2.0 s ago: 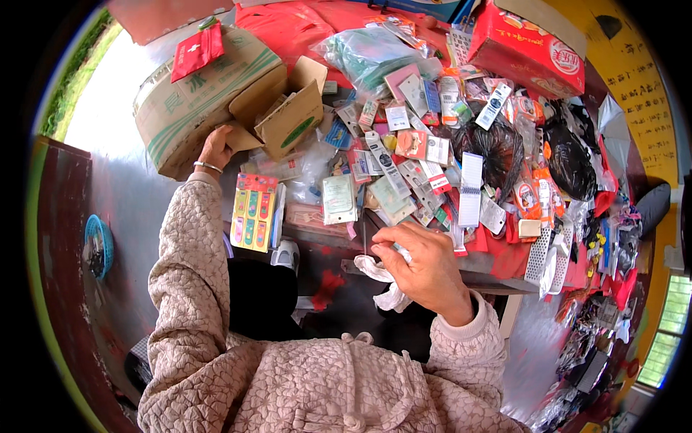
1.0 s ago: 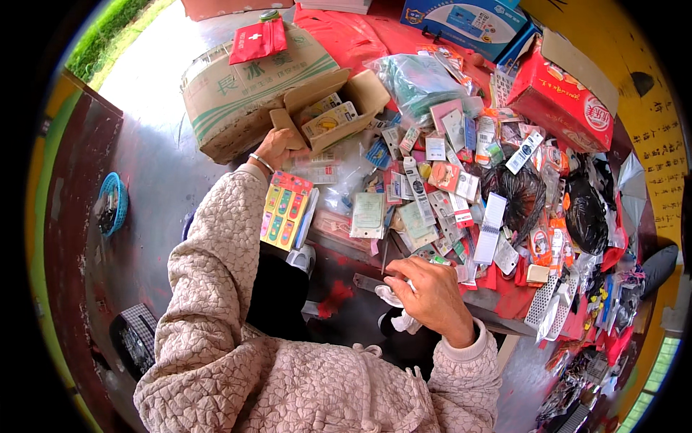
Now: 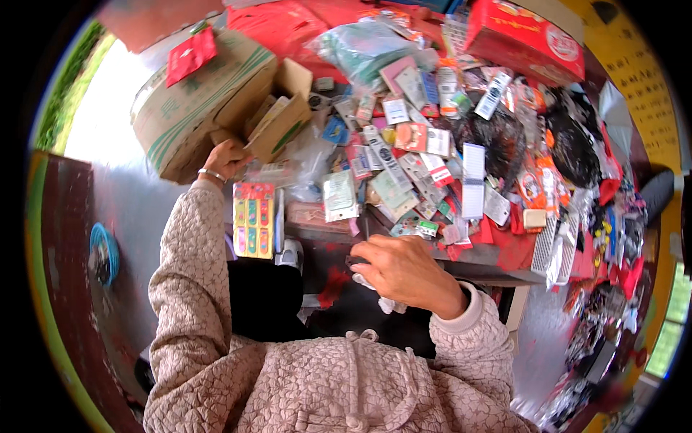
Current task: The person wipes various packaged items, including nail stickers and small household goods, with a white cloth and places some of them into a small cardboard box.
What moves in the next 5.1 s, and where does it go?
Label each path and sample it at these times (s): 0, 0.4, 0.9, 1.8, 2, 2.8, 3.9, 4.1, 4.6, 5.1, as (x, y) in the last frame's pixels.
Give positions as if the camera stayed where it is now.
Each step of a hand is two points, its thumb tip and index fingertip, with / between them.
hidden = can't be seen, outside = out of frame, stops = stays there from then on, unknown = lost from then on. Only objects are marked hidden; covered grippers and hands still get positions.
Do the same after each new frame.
white cloth: (385, 300) (395, 304) (413, 249) (431, 181) (432, 207) (391, 248) (396, 225) (394, 224) (371, 241) (393, 241)
red cartoon-face packet: (411, 136) (411, 136) (411, 136) (409, 141) (395, 155) (363, 176) (370, 161) (372, 161) (348, 180) (364, 178)
left hand: (239, 143)/(240, 144) (237, 142)/(246, 145) (299, 169)/(312, 169) (355, 178)/(356, 173) (356, 165)/(366, 157) (340, 189)/(364, 180) (325, 156)/(359, 159) (324, 156)/(358, 157) (313, 156)/(342, 151) (322, 156)/(329, 164)
right hand: (360, 270)/(364, 260) (360, 268)/(367, 261) (434, 160)/(442, 163) (428, 155)/(434, 162) (426, 170)/(433, 180) (399, 199)/(407, 208) (400, 179)/(407, 193) (401, 182)/(410, 195) (379, 204)/(392, 213) (397, 187)/(404, 203)

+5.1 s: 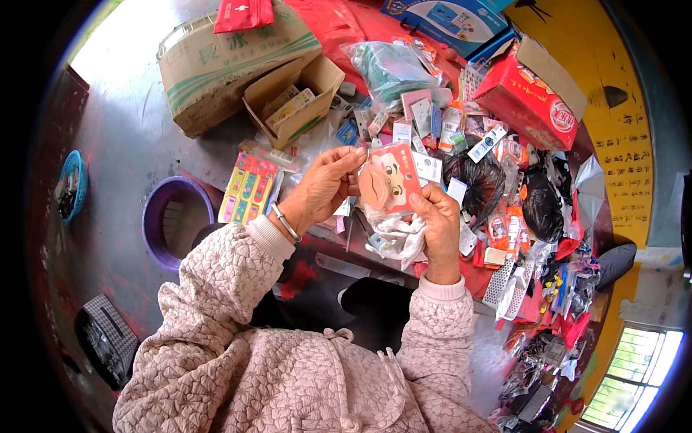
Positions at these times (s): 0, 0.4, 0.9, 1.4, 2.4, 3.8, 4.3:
white cloth: (398, 237) (408, 239) (427, 264) (429, 262) (450, 200) (444, 215) (379, 222)
red cartoon-face packet: (388, 180) (393, 185) (395, 228) (396, 230) (383, 206) (392, 217) (378, 204)
left hand: (360, 150)/(363, 159) (364, 160)/(371, 165) (383, 221)/(396, 226) (382, 225)/(396, 223) (384, 224)/(393, 201) (379, 233)/(389, 215) (380, 241)/(388, 235)
right hand: (413, 194)/(414, 208) (422, 195)/(424, 208) (427, 219)/(431, 226) (427, 215)/(430, 223) (468, 181)/(461, 189) (458, 194)/(461, 194) (388, 217)/(391, 211)

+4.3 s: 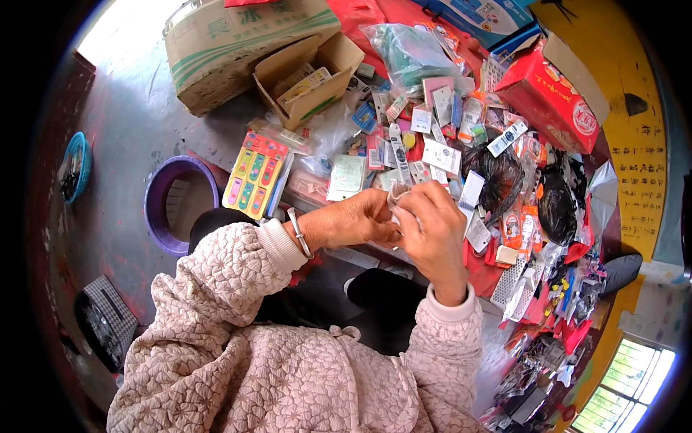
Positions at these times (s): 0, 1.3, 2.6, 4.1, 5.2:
white cloth: (398, 215) (484, 203) (427, 242) (396, 196) (425, 203)
red cartoon-face packet: (397, 195) (403, 183) (387, 217) (380, 167) (390, 198)
left hand: (396, 236)/(406, 229) (399, 205)/(408, 191) (403, 216)/(407, 207) (386, 158)/(397, 155) (394, 184)/(406, 177)
right hand: (408, 210)/(411, 204) (494, 194)/(494, 196) (425, 203)/(421, 215) (421, 187)/(423, 185) (441, 192)/(444, 191)

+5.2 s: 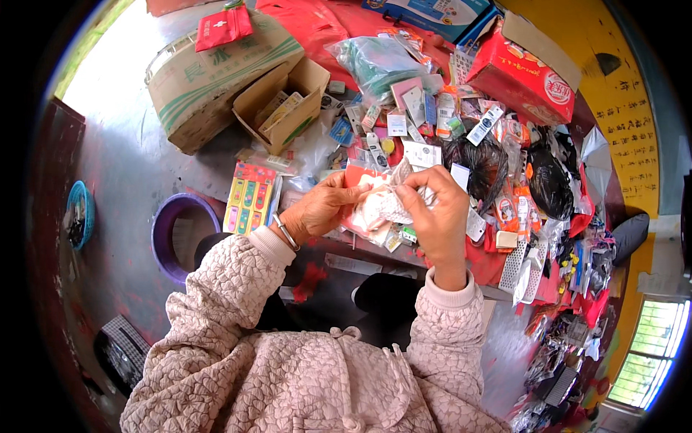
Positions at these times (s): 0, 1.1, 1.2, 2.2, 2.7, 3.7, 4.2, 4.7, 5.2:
white cloth: (394, 198) (411, 202) (416, 200) (369, 223) (434, 240) (405, 173) (351, 228) (388, 221) (391, 221)
red cartoon-face packet: (365, 200) (373, 189) (371, 190) (338, 158) (357, 161) (365, 195) (355, 178) (372, 170) (375, 170)
left hand: (366, 187)/(378, 179) (370, 196)/(378, 180) (371, 195)/(378, 179) (339, 155)/(342, 149) (332, 145)/(365, 149) (339, 152)/(379, 167) (329, 142)/(372, 155) (334, 142)/(375, 152) (371, 183)/(370, 150)
right hand: (407, 185)/(410, 183) (420, 176)/(422, 182) (426, 176)/(428, 181) (380, 199)/(387, 197) (379, 192)/(384, 179) (414, 164)/(418, 162) (360, 226)/(362, 223) (391, 188)/(388, 197) (399, 185)/(400, 199)

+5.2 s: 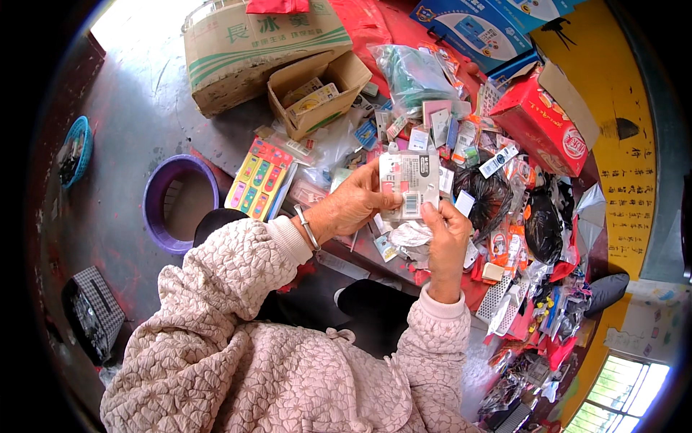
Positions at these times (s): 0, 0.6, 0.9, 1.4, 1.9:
white cloth: (411, 237) (412, 213) (438, 244) (427, 251) (431, 248)
red cartoon-face packet: (409, 185) (406, 202) (415, 203) (423, 207) (413, 208)
left hand: (405, 197)/(408, 164) (403, 226)/(420, 194) (405, 198)/(415, 182) (404, 213)/(407, 187) (407, 203)/(415, 191)
right hand: (427, 205)/(423, 218) (440, 193)/(445, 187) (459, 204)/(444, 216) (437, 206)/(428, 216) (443, 207)/(437, 220)

